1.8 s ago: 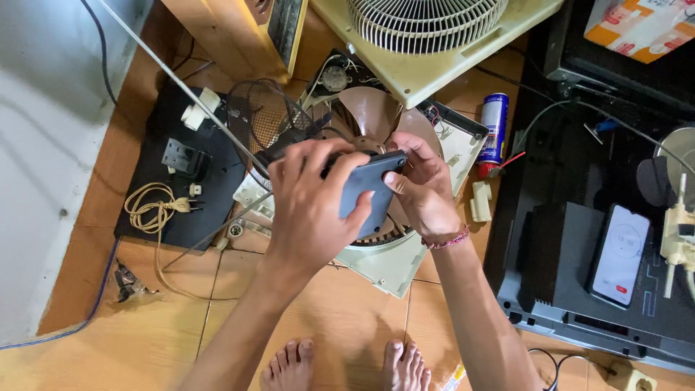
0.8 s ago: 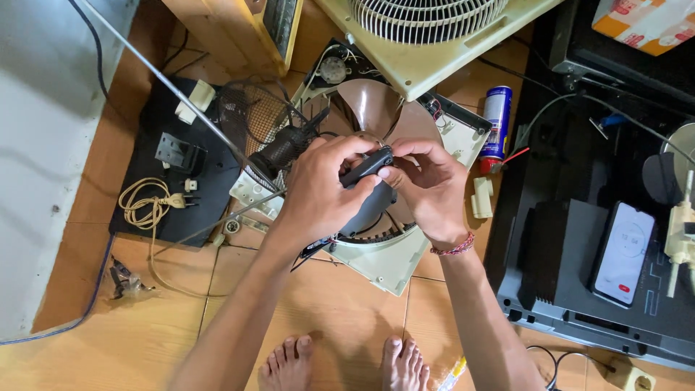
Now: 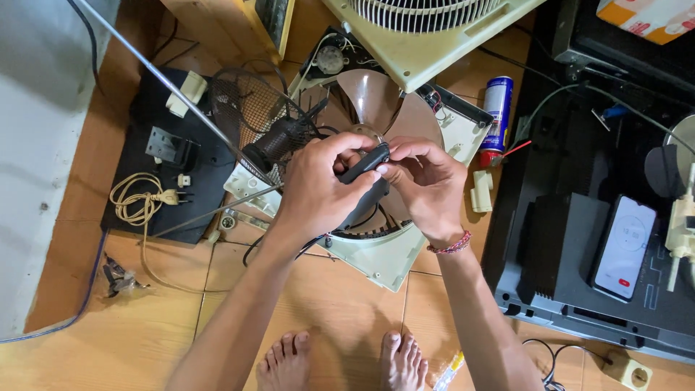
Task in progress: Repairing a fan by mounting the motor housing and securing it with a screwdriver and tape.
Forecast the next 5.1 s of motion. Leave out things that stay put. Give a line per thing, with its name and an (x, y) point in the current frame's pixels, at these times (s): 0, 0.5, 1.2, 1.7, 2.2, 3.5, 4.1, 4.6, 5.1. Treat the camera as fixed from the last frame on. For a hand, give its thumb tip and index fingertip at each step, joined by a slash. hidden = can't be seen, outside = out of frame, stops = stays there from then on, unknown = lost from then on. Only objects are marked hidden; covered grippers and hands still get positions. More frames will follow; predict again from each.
TV antenna with mesh dish and black base: (271, 141) (271, 144) (273, 138) (282, 178) (321, 178) (241, 159) (236, 159) (232, 157) (225, 159)
black plastic base cover: (364, 168) (356, 167) (352, 162) (374, 178) (376, 200) (362, 190) (354, 187) (357, 185) (362, 198)
yellow-handled screwdriver: (454, 363) (454, 363) (454, 363) (454, 363) (454, 363) (418, 231) (403, 230) (405, 232) (410, 229)
left hand: (378, 179)/(375, 150) (369, 180)/(363, 150) (364, 174)/(362, 144) (372, 186)/(385, 158) (377, 206)/(393, 183) (371, 199)/(373, 172) (363, 194)/(365, 169) (354, 194)/(364, 175) (359, 184)/(366, 180)
right hand: (375, 166)/(389, 157) (372, 161)/(379, 156) (382, 164)/(390, 158) (407, 191)/(416, 176) (431, 323)/(456, 310) (425, 262)/(434, 232) (414, 260)/(416, 229) (416, 264)/(418, 230) (423, 262)/(425, 228)

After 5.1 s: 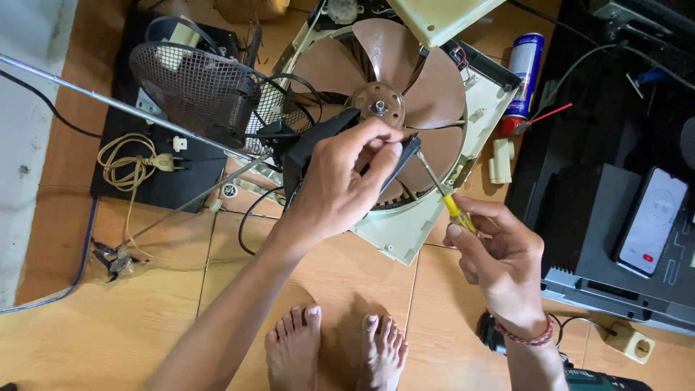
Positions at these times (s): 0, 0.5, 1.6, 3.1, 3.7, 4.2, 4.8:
TV antenna with mesh dish and black base: (244, 119) (245, 121) (246, 123) (233, 129) (230, 120) (230, 115) (227, 113)
black plastic base cover: (396, 166) (381, 201) (365, 200) (342, 132) (354, 146) (333, 139) (329, 127)
yellow-handled screwdriver: (448, 201) (445, 212) (435, 211) (465, 154) stops
left hand: (395, 150)/(402, 146) (386, 171)/(394, 166) (367, 189)/(366, 185) (358, 181)/(336, 119) (296, 169)/(309, 107) (294, 148)/(305, 91) (319, 148)/(310, 94)
right hand: (455, 236)/(458, 200) (461, 234)/(452, 204) (448, 231)/(440, 210) (420, 191)/(458, 143) (329, 206)/(368, 96) (294, 188)/(359, 92) (301, 169)/(354, 88)

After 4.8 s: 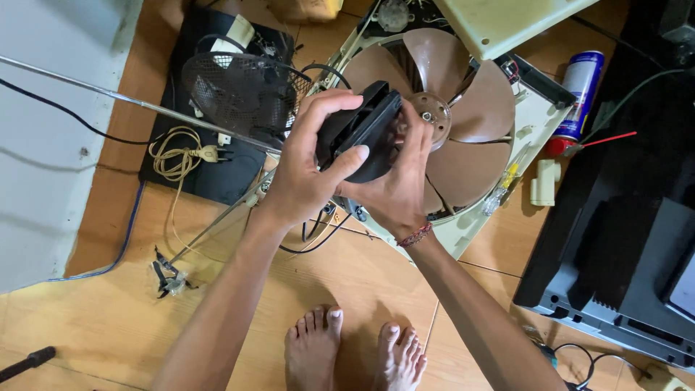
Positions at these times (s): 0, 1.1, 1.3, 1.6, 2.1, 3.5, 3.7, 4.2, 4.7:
TV antenna with mesh dish and black base: (277, 114) (274, 109) (272, 106) (275, 105) (277, 104) (261, 107) stops
black plastic base cover: (372, 136) (370, 125) (369, 124) (377, 121) (376, 123) (370, 133) stops
left hand: (362, 156)/(360, 102) (363, 157)/(353, 96) (363, 159)/(350, 94) (367, 157)/(352, 96) (363, 160)/(352, 96) (358, 167)/(345, 103) stops
right hand: (338, 173)/(402, 100) (340, 166)/(399, 94) (337, 167)/(397, 93) (338, 161)/(408, 86) (344, 164)/(405, 89) (346, 170)/(402, 100) (349, 169)/(405, 100) (342, 170)/(396, 98) (347, 169)/(399, 100)

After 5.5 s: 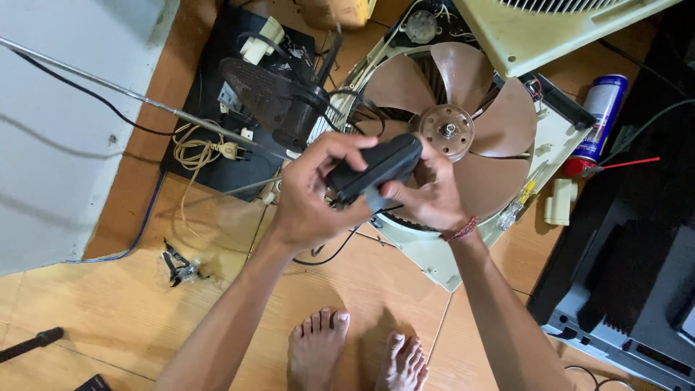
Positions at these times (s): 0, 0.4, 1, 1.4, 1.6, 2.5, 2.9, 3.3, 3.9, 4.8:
TV antenna with mesh dish and black base: (299, 119) (291, 140) outside hidden hidden outside hidden hidden hidden hidden
black plastic base cover: (380, 179) (352, 240) outside outside hidden outside outside outside outside outside
left hand: (373, 197)/(364, 166) (337, 254)/(339, 219) outside unknown
right hand: (383, 191)/(388, 156) (354, 253)/(374, 205) outside unknown

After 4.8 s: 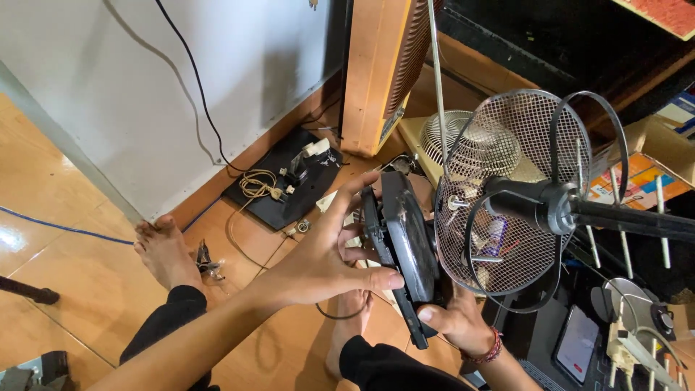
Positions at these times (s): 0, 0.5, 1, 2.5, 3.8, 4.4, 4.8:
TV antenna with mesh dish and black base: (486, 212) (487, 209) (485, 212) (499, 212) (487, 209) (500, 219) (508, 214)
black plastic base cover: (391, 266) (390, 267) (390, 267) (370, 227) (413, 244) (417, 243) (408, 253)
left hand: (387, 285)/(379, 174) (387, 283)/(380, 175) (385, 286)/(382, 175) (393, 268)/(343, 150) (413, 279)/(434, 267) (412, 264)/(399, 218) (406, 289)/(393, 202)
right hand: (419, 315)/(428, 245) (421, 318)/(431, 247) (433, 319)/(418, 261) (464, 312)/(441, 249) (446, 332)/(444, 318) (455, 301)/(432, 257) (437, 315)/(434, 254)

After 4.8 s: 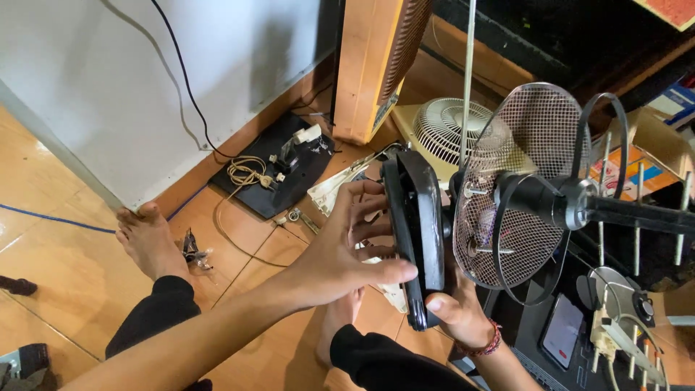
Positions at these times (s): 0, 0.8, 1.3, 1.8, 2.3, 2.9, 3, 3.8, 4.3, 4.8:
TV antenna with mesh dish and black base: (497, 206) (511, 210) (516, 210) (504, 211) (500, 212) (493, 206) (496, 210) (460, 203) (445, 185) (469, 209)
black plastic base cover: (402, 241) (390, 248) (371, 240) (389, 245) (390, 244) (396, 242) (400, 242) (359, 258) hidden hidden
left hand: (400, 275)/(387, 192) (393, 312)/(386, 175) (369, 291)/(378, 164) (398, 304)/(377, 172) (397, 306)/(379, 172) (403, 300)/(385, 172) (404, 294)/(389, 173) (379, 243)/(373, 226) (366, 238)/(362, 214) (360, 211)/(361, 200)
right hand: (429, 304)/(425, 246) (434, 308)/(430, 244) (422, 319)/(428, 249) (416, 317)/(433, 239) (417, 320)/(428, 240) (418, 306)/(414, 254) (418, 302)/(417, 248) (380, 291)/(382, 257) (440, 248)/(427, 220) (454, 250)/(452, 213)

